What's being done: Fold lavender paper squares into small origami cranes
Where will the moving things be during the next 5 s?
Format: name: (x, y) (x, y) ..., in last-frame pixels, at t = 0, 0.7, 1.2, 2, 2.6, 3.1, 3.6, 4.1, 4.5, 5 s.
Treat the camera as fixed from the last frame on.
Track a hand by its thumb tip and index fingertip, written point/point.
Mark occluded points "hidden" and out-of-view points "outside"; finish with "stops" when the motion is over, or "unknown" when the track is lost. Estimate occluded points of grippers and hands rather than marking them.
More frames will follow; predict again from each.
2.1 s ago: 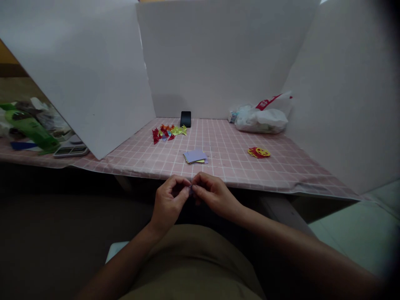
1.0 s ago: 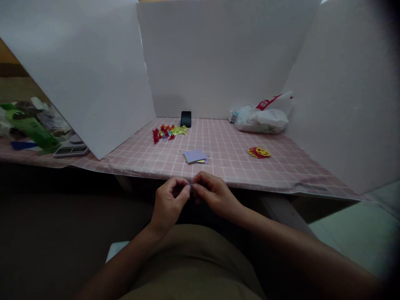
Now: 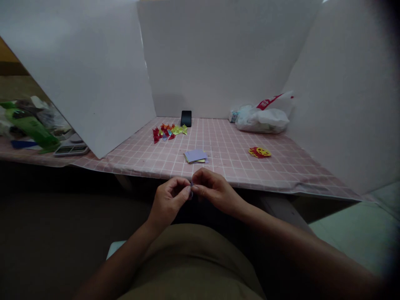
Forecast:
right hand: (191, 187)/(195, 187) (191, 189)/(195, 192) (192, 187)/(195, 192) (195, 185)/(196, 187) (198, 181)/(197, 185) (198, 182)/(194, 186) (197, 183)/(191, 187) (194, 184)/(193, 187) (193, 185)/(195, 190) (193, 188)/(197, 194)

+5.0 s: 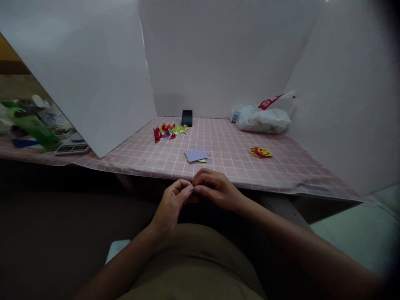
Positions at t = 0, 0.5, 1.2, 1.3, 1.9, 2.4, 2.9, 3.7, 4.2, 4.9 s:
left hand: (195, 187)/(193, 190) (195, 188)/(194, 191) (193, 185)/(193, 189) (192, 184)/(193, 188) (196, 191)/(192, 188) (196, 189)/(192, 187) (195, 188)/(190, 186) (189, 187)/(193, 190) stops

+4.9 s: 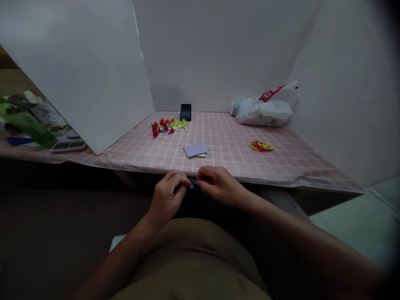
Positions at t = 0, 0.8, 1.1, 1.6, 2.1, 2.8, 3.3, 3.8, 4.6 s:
left hand: (185, 185)/(191, 188) (191, 179)/(189, 179) (190, 176)/(190, 181) (193, 180)/(193, 180) (193, 180)/(192, 181) (193, 181)/(193, 180) (196, 182)/(194, 185) (196, 180)/(196, 179) (195, 181)/(187, 181)

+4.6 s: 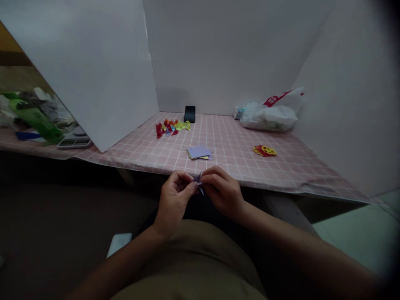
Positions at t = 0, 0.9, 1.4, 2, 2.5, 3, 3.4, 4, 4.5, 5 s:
small lavender origami crane: (199, 182) (196, 178) (194, 149) (191, 131) (190, 128) (189, 132) (190, 135) stops
left hand: (199, 182)/(191, 182) (197, 175)/(196, 179) (195, 145)/(192, 148) (189, 130)/(191, 129) (190, 128)/(191, 128) (188, 132)/(190, 132) (188, 133)/(189, 133) stops
right hand: (204, 182)/(200, 186) (202, 176)/(199, 182) (199, 149)/(198, 152) (194, 132)/(194, 135) (192, 128)/(192, 130) (192, 131)/(191, 132) (193, 134)/(192, 135) (193, 137)/(192, 136) stops

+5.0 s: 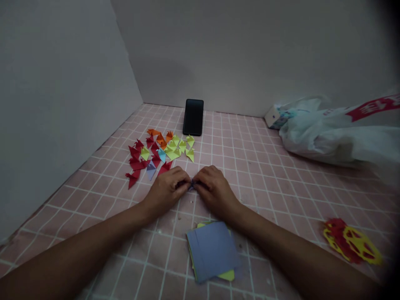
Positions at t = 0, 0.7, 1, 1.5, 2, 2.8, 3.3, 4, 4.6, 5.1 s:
small lavender origami crane: (191, 185) (191, 185) (191, 185) (191, 184) (192, 185) (192, 186) (192, 186) (193, 184) (193, 182) (189, 176)
left hand: (188, 183)/(190, 187) (184, 184)/(188, 186) (183, 183)/(186, 186) (184, 183)/(186, 186) (190, 185)/(193, 182) (191, 186)/(192, 181) (190, 187)/(192, 182) (187, 182)/(188, 186) (185, 182)/(187, 185) (182, 176)/(185, 180)

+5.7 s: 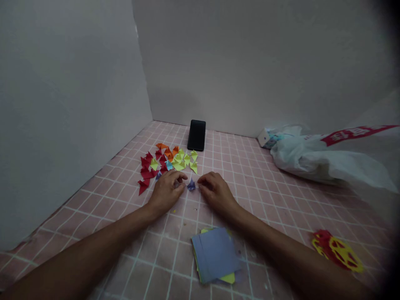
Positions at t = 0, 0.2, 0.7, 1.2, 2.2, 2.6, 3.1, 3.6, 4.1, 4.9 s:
small lavender origami crane: (191, 185) (191, 185) (190, 185) (189, 176) (188, 180) stops
left hand: (181, 183)/(187, 180) (185, 184)/(190, 182) (186, 184)/(190, 183) (177, 174)/(182, 171) (185, 178)/(187, 179) (185, 176)/(186, 175) (186, 180)/(189, 179) (186, 179)/(190, 179) (187, 180)/(189, 183) (189, 179)/(186, 184)
right hand: (203, 186)/(198, 185) (200, 185)/(195, 185) (196, 185)/(192, 186) (200, 177)/(195, 175) (193, 179)/(190, 181) (193, 179)/(192, 182) (192, 180)/(192, 182) (193, 179)/(193, 182) (191, 180)/(190, 186) (191, 180)/(189, 184)

